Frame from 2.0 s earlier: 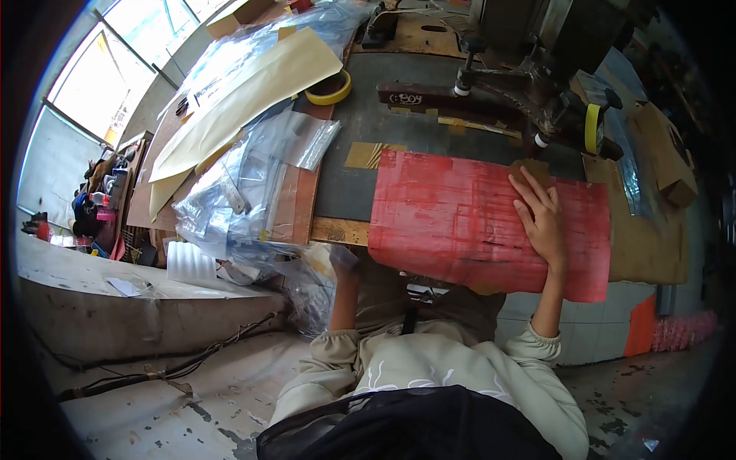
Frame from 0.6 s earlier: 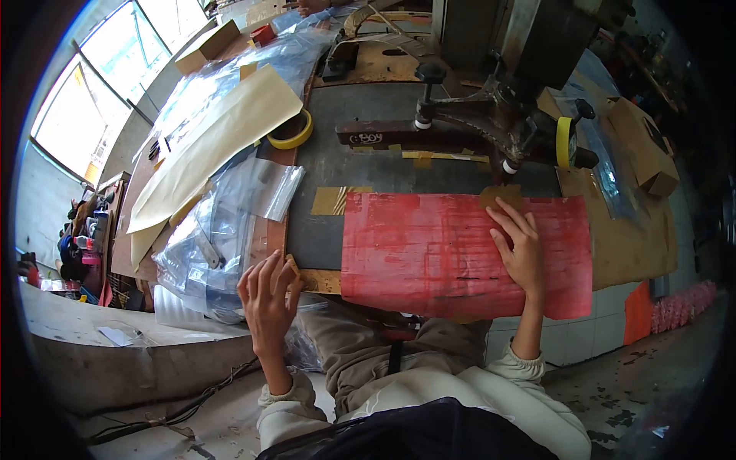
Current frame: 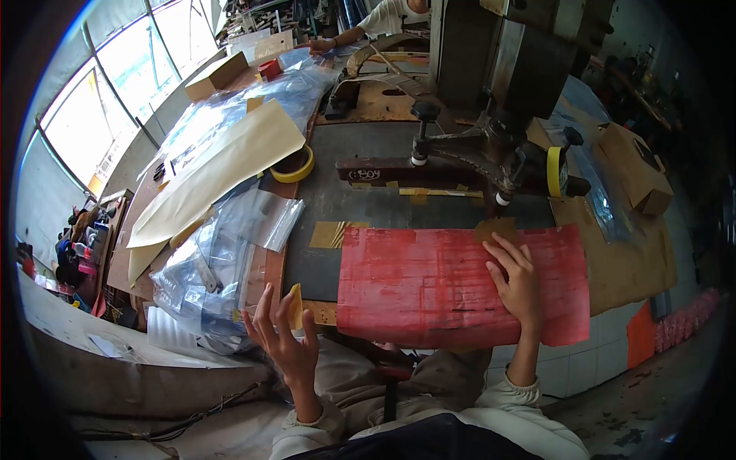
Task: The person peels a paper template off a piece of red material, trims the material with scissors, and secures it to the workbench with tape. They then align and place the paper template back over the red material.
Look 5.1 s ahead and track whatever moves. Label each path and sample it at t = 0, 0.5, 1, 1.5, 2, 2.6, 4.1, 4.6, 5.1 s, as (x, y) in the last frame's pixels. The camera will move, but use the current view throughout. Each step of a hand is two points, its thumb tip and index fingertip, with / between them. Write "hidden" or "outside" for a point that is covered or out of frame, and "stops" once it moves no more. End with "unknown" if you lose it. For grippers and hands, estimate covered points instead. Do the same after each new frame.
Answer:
red sheet of material: (462, 287) (462, 287) (467, 289) (469, 289) (454, 310) (469, 281) (434, 240) (467, 241) (473, 238)
left hand: (304, 308)/(290, 297) (360, 318)/(343, 303) (369, 312)/(356, 285) (355, 314)/(337, 286) (309, 299)/(313, 289) (340, 269)/(350, 257) (314, 255)/(320, 232) (358, 252)/(363, 231) (387, 272)/(385, 229)
right hand: (490, 265)/(490, 244) (490, 265)/(490, 246) (579, 300)/(592, 288) (586, 299)/(588, 296) (601, 292)/(600, 277) (583, 276)/(580, 263) (550, 218)/(545, 210) (576, 231)/(573, 224) (579, 227)/(575, 220)

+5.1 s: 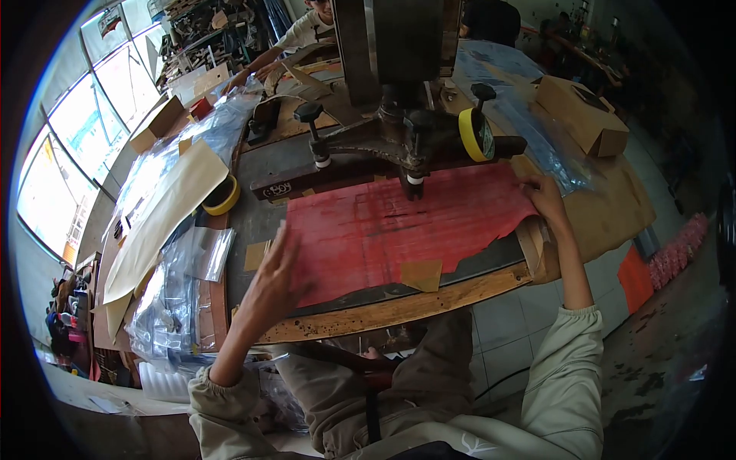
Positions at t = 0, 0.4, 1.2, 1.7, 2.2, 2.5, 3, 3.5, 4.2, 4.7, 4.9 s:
red sheet of material: (408, 227) (408, 227) (404, 226) (405, 227) (398, 227) (397, 228) (398, 227) (385, 231) stops
left hand: (312, 280)/(301, 238) (322, 299)/(315, 257) (329, 301)/(317, 261) (355, 318)/(329, 269) (349, 326)/(323, 272) (348, 329)/(322, 273) unknown
right hand: (524, 187)/(519, 181) (525, 185)/(519, 179) (521, 186)/(515, 181) (524, 190)/(518, 178) (517, 187)/(517, 176) (516, 189)/(520, 184) (515, 193)/(517, 186) (509, 191)/(509, 185) (509, 190)/(509, 187) stops

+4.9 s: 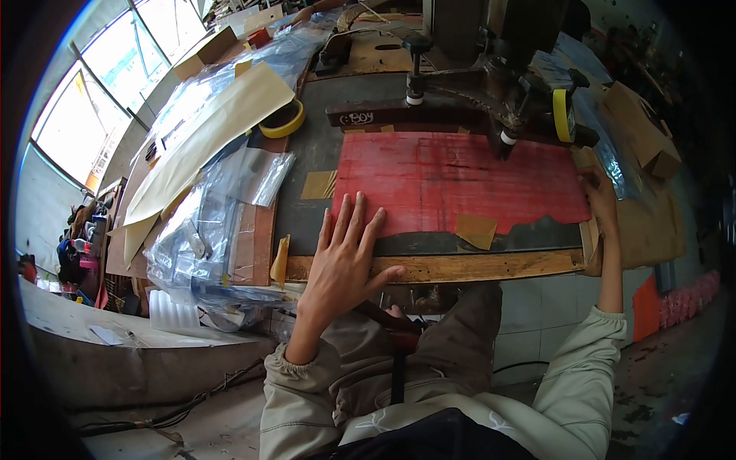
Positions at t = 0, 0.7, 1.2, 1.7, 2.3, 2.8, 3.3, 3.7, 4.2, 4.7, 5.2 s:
red sheet of material: (465, 182) (483, 186) (482, 186) (480, 186) (476, 181) stops
left hand: (402, 270)/(379, 208) (425, 291)/(407, 211) (422, 290)/(402, 214) (422, 288)/(401, 215) (384, 280)/(398, 216) (381, 433)/(387, 432) (397, 442)/outside (378, 325)/(383, 302) (431, 273)/(416, 209) (426, 289)/(419, 208) (355, 192)/(343, 154)
right hand: (581, 178)/(580, 175) (593, 179)/(591, 177) (591, 179)/(589, 177) (590, 180)/(589, 177) (593, 178)/(591, 175) (589, 282)/(590, 271) (570, 260)/(567, 251) (555, 247)/(554, 240) (439, 239)/(466, 199) (447, 234)/(463, 198) (448, 233)/(462, 201)

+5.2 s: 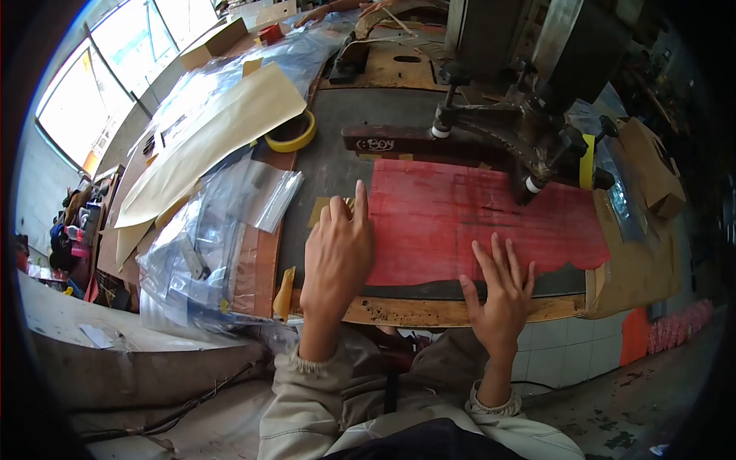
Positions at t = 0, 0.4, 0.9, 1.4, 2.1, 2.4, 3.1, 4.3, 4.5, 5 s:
left hand: (370, 230)/(360, 186) (355, 207)/(363, 175) (361, 237)/(370, 199) (380, 319)/(384, 295) (376, 309)/(376, 286) (376, 308)/(375, 286) (376, 308)/(363, 287) (138, 151)/(134, 148) (151, 147)/(147, 135) (156, 144)/(151, 133)

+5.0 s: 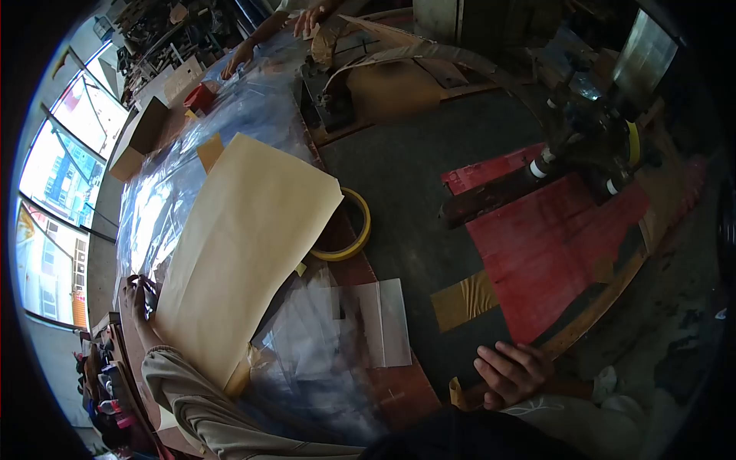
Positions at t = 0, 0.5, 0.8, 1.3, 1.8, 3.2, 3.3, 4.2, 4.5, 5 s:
red sheet of material: (558, 242) (558, 242) (558, 242) (558, 242) (558, 242) (558, 244) (558, 247) (550, 274) stops
black-handled scissors: (146, 285) (130, 293) (139, 293) (101, 328) hidden (600, 322) (597, 327) (582, 371) (582, 375) (590, 346)
left hand: (138, 287)/(125, 277) (129, 285)/(118, 278) (135, 290)/(128, 279) (109, 318)/(105, 320) unknown
right hand: (487, 396)/(481, 363) (486, 395)/(481, 362) (487, 393)/(482, 360) (489, 391)/(481, 358) (512, 425)/(505, 398) (616, 354)/(591, 336) (610, 359)/(590, 345) (597, 394)/(583, 376) (592, 397)/(577, 381) (615, 371)/(602, 358)

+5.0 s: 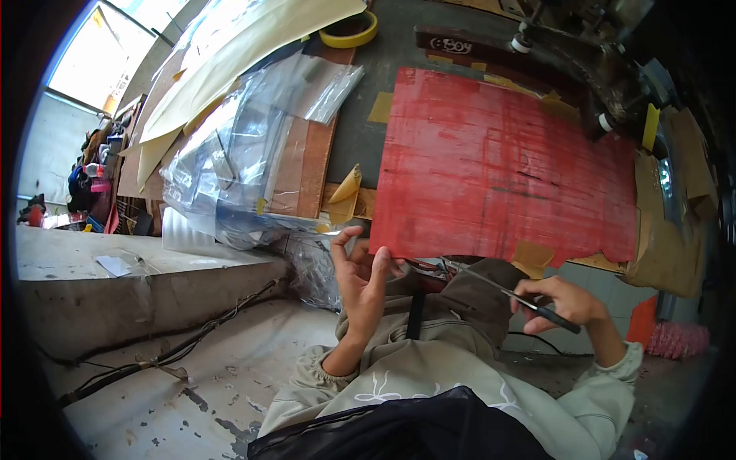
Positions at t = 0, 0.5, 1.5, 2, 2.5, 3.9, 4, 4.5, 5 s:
red sheet of material: (512, 176) (512, 176) (494, 201) (472, 174) (454, 184) (452, 169) stops
black-handled scissors: (514, 297) (481, 307) (545, 306) (479, 220) (438, 241) (600, 287) (568, 299) (538, 296) (536, 290)
left hand: (384, 248)/(363, 228) (373, 243)/(379, 244) (361, 306)/(368, 298) (461, 341)/(467, 322) (505, 335)/(512, 308) (515, 238)/(517, 222) (502, 220)/(495, 196) (519, 237)/(507, 210) (503, 238)/(492, 206)
right hand: (522, 336)/(518, 310) (496, 344)/(491, 324) (518, 310)/(558, 274) (508, 260)/(498, 211) (478, 284)/(451, 220) (561, 302)/(573, 283) (535, 330)/(543, 306) (513, 334)/(521, 308) (512, 328)/(521, 302)

